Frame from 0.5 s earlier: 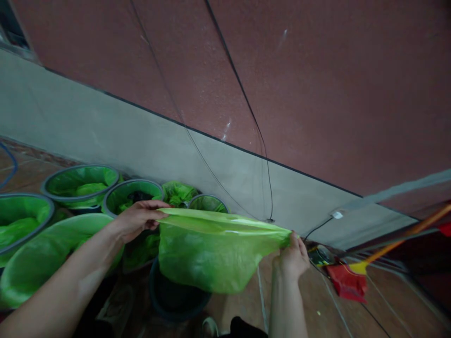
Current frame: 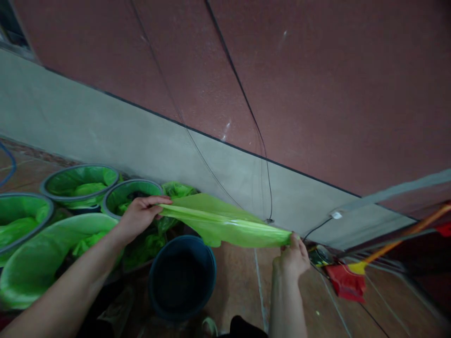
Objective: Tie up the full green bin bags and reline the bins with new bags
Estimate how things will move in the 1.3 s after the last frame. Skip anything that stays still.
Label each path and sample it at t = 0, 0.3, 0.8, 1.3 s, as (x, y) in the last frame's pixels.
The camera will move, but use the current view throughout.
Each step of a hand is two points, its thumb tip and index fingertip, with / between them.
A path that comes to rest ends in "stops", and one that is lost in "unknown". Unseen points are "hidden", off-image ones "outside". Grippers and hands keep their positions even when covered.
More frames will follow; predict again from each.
green plastic bin bag: (220, 223) (220, 219) (238, 229) (283, 264)
left hand: (169, 208)/(172, 204) (159, 203)/(157, 204) (152, 197)/(151, 194) (210, 241)/(208, 254)
right hand: (293, 233)/(295, 237) (286, 230)/(289, 234) (287, 233)/(286, 232) (220, 229)/(216, 226)

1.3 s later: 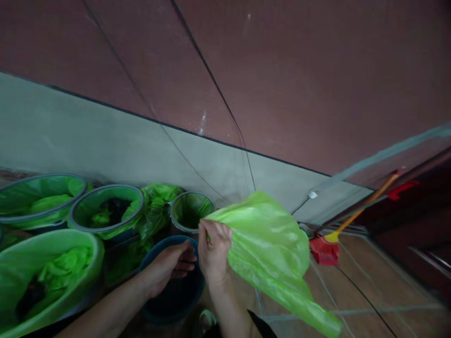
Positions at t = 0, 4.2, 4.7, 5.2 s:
green plastic bin bag: (264, 249) (156, 253) (156, 251) (175, 243)
left hand: (193, 239)/(194, 253) (139, 209)/(136, 203) (133, 207)/(128, 203) (136, 205)/(130, 199)

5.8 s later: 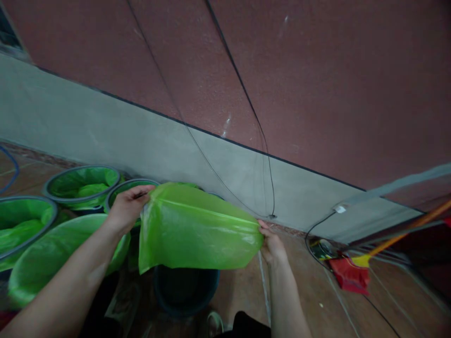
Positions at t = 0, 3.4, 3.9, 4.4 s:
green plastic bin bag: (197, 230) (189, 273) (192, 269) (188, 272)
left hand: (159, 196)/(156, 190) (198, 246)/(196, 241) (168, 257)/(170, 260) (172, 235)/(172, 236)
right hand: (257, 228)/(257, 222) (196, 268)/(198, 264) (215, 262)/(212, 260) (205, 276)/(210, 277)

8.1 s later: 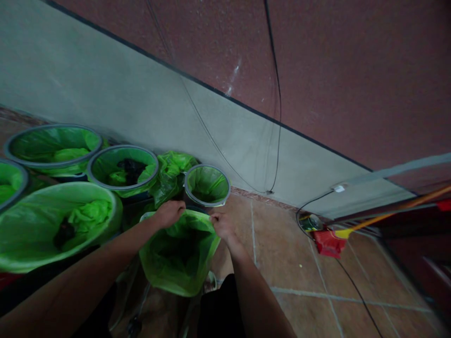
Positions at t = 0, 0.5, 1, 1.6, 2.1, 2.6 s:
left hand: (183, 209)/(184, 214) (188, 217)/(190, 215) (180, 213)/(177, 217) (186, 210)/(186, 213) (192, 212)/(189, 218) (193, 214)/(185, 223)
right hand: (212, 219)/(207, 222) (204, 217)/(201, 218) (209, 221)/(208, 223) (207, 224)/(206, 215) (204, 215)/(204, 224) (200, 218)/(200, 220)

